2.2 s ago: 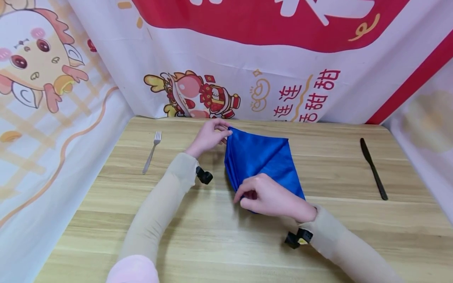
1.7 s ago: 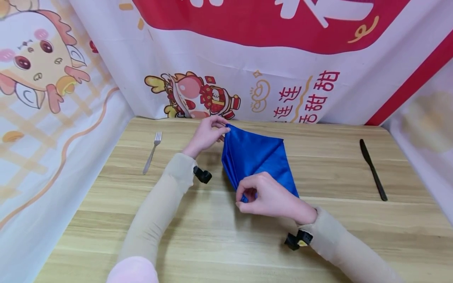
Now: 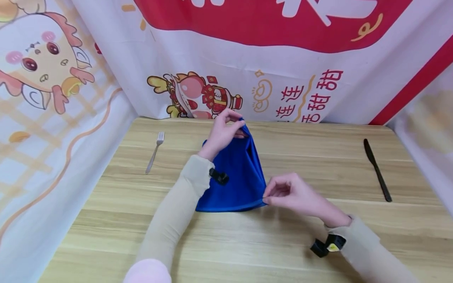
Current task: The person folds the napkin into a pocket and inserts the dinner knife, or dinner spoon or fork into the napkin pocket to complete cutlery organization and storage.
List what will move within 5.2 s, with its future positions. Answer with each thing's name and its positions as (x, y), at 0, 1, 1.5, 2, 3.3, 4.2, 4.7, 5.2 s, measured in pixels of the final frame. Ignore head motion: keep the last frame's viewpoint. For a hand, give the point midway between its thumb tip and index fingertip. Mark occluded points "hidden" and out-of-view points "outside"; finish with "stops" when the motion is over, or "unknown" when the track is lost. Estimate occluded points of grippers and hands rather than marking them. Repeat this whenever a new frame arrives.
blue cloth napkin: (235, 173) (253, 175) stops
left hand: (240, 119) (268, 138) (270, 136) (246, 166) (222, 199) (218, 131) (220, 137) (220, 140)
right hand: (261, 200) (283, 207) (283, 191) (284, 198) (288, 207) (287, 191) (287, 192) (289, 202)

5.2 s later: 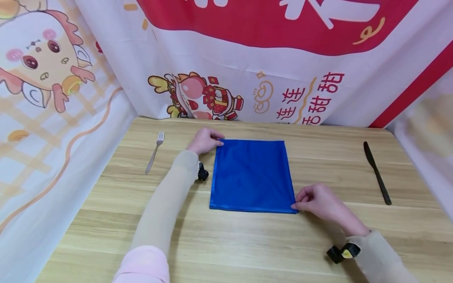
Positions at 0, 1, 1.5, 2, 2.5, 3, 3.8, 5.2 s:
blue cloth napkin: (253, 175) (258, 177) (261, 175) (262, 171) (258, 169) stops
left hand: (221, 140) (215, 147) (211, 167) (215, 190) (218, 198) (217, 188) (225, 189) (222, 193)
right hand: (290, 204) (299, 192) (302, 164) (292, 144) (284, 139) (284, 139) (287, 143) (286, 193)

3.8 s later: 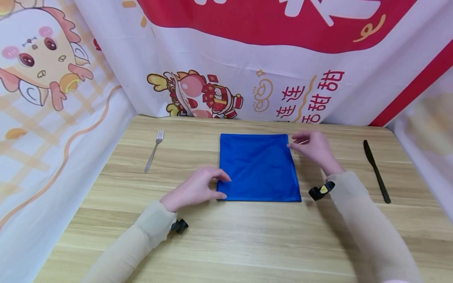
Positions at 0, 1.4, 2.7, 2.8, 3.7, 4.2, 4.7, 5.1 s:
left hand: (225, 188) (221, 192) (221, 180) (221, 182) (220, 168) (221, 164) (222, 165) (223, 167)
right hand: (286, 141) (285, 192) (285, 183) (286, 183) (289, 175) (286, 173) (286, 171) (289, 165)

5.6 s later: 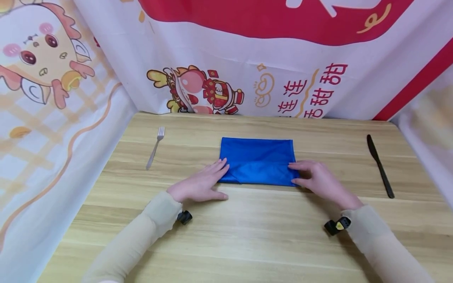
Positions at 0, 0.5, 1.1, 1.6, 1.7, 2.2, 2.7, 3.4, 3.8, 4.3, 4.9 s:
left hand: (226, 179) (226, 158) (225, 132) (228, 138) (228, 139) (228, 142) (227, 144) (227, 140) (227, 138) (227, 157) (225, 173)
right hand: (286, 173) (287, 163) (283, 142) (278, 141) (278, 142) (279, 142) (279, 143) (284, 143) (286, 142) (287, 159) (290, 174)

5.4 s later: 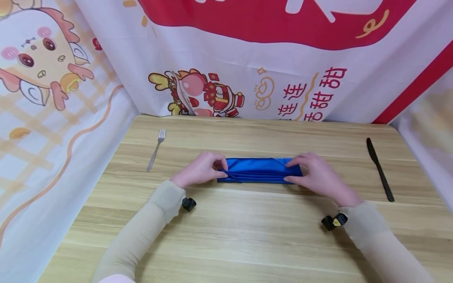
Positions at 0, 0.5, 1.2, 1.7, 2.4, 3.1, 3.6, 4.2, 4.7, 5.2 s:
blue cloth napkin: (259, 171) (257, 170) (253, 173) (255, 171) (256, 174) (258, 177) (274, 168) (275, 169) (244, 171) (259, 172)
left hand: (224, 173) (225, 169) (226, 160) (225, 172) (222, 177) (221, 177) (221, 178) (222, 178) (224, 174) (229, 180)
right hand: (282, 174) (239, 174) (239, 164) (244, 158) (239, 168) (233, 171) (232, 170) (231, 172) (240, 175) (274, 179)

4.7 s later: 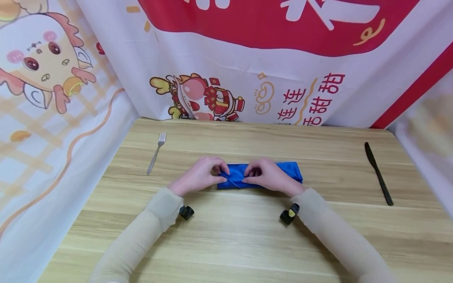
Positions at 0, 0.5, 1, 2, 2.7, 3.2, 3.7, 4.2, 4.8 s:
blue cloth napkin: (244, 175) (259, 176) (259, 175) (263, 176) (266, 176) (263, 176) (264, 177) (264, 176) (266, 173)
left hand: (225, 177) (230, 183) (230, 183) (248, 185) (240, 178) (226, 186) (227, 184) (227, 182) (227, 169)
right hand: (240, 178) (274, 182) (281, 183) (293, 187) (292, 181) (290, 188) (293, 188) (294, 185) (299, 172)

